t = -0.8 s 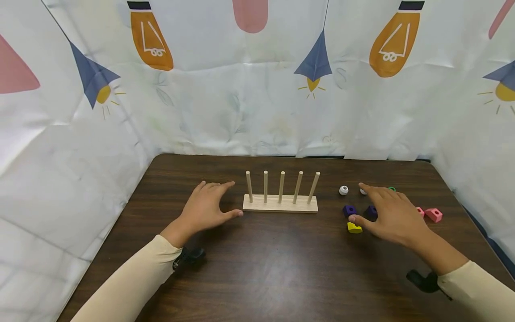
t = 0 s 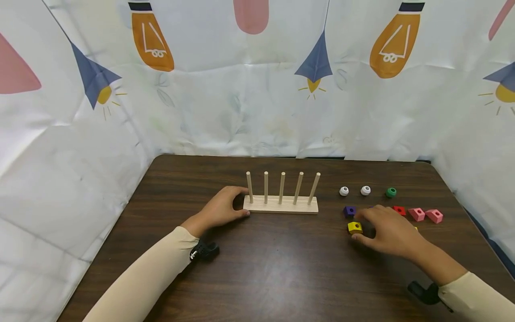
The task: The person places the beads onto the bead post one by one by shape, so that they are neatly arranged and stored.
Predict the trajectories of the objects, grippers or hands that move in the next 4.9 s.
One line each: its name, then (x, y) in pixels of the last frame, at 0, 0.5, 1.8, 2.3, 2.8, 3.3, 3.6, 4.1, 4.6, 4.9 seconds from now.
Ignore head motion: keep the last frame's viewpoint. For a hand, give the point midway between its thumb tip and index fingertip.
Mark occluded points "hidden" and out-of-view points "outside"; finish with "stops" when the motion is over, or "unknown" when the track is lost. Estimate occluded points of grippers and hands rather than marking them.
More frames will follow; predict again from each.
yellow block bead: (355, 228) (355, 230) (338, 185) (326, 172) (313, 169) (307, 167) (297, 167) (282, 167) (268, 168) (262, 168)
right hand: (349, 231) (351, 234) (335, 186) (324, 173) (311, 170) (303, 169) (293, 168) (277, 168) (262, 170) (256, 169)

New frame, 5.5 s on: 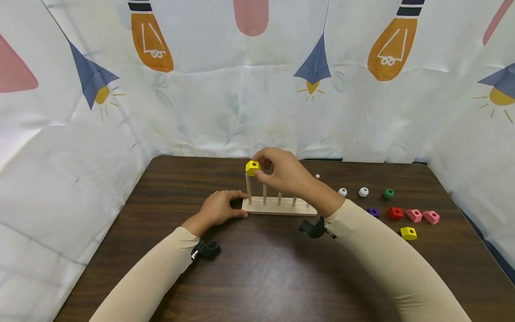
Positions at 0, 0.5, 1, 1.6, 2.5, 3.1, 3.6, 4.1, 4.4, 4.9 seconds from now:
yellow block bead: (253, 168) (249, 169) (246, 172) (247, 178) (248, 187) (249, 194) (250, 200) stops
right hand: (245, 168) (241, 169) (238, 173) (239, 177) (244, 182) (243, 193) (245, 198) (245, 197) (252, 198) (275, 208)

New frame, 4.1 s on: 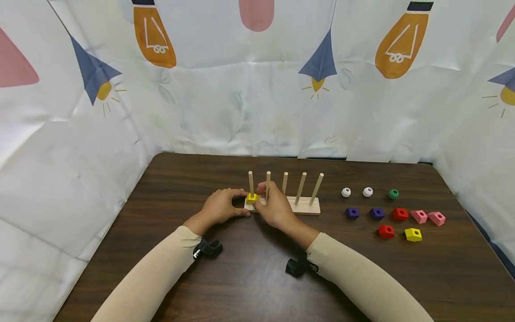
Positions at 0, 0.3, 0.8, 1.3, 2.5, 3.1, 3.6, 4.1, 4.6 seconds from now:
red block bead: (386, 232) (386, 232) (386, 232) (386, 232) (386, 232) (386, 232) (384, 230) (372, 217) (357, 203)
right hand: (248, 196) (254, 197) (277, 207) (308, 211) (371, 221) (379, 232) (377, 234) (365, 221) (349, 206)

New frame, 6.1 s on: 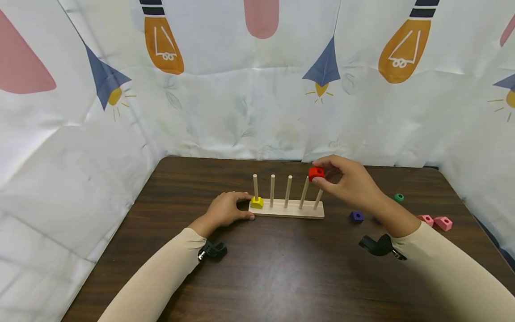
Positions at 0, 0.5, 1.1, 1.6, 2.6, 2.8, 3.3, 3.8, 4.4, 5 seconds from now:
red block bead: (316, 174) (301, 172) (282, 171) (270, 169) (254, 174) (255, 177) (255, 181) (255, 184) (256, 187) (256, 195)
right hand: (308, 175) (291, 174) (271, 172) (258, 170) (242, 175) (243, 177) (244, 181) (244, 184) (250, 181) (249, 192)

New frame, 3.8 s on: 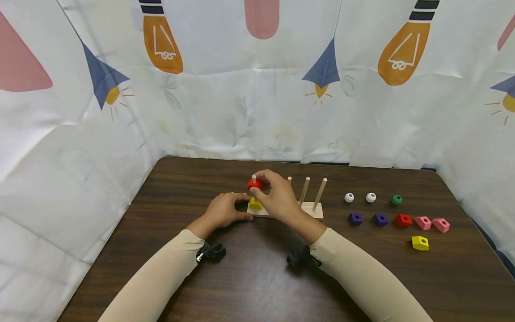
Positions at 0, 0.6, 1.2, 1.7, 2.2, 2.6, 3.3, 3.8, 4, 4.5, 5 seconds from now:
red block bead: (254, 185) (255, 188) (255, 196) stops
right hand: (243, 185) (248, 182) (248, 193) (251, 195) (265, 205) (285, 212) (348, 214) (382, 219) (391, 224) (404, 238) (408, 245)

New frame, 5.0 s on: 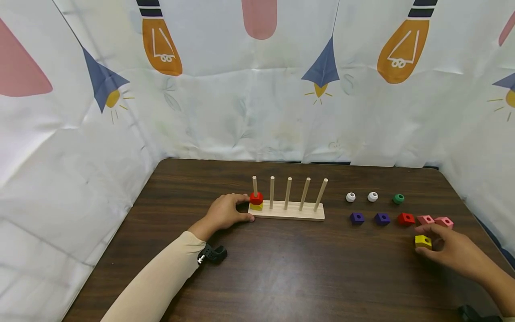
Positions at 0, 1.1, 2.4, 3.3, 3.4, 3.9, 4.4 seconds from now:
yellow block bead: (423, 242) (396, 220) (355, 188) (327, 174) (324, 173) (311, 172) (297, 173)
right hand: (411, 244) (391, 224) (351, 191) (322, 176) (319, 175) (303, 174) (289, 175)

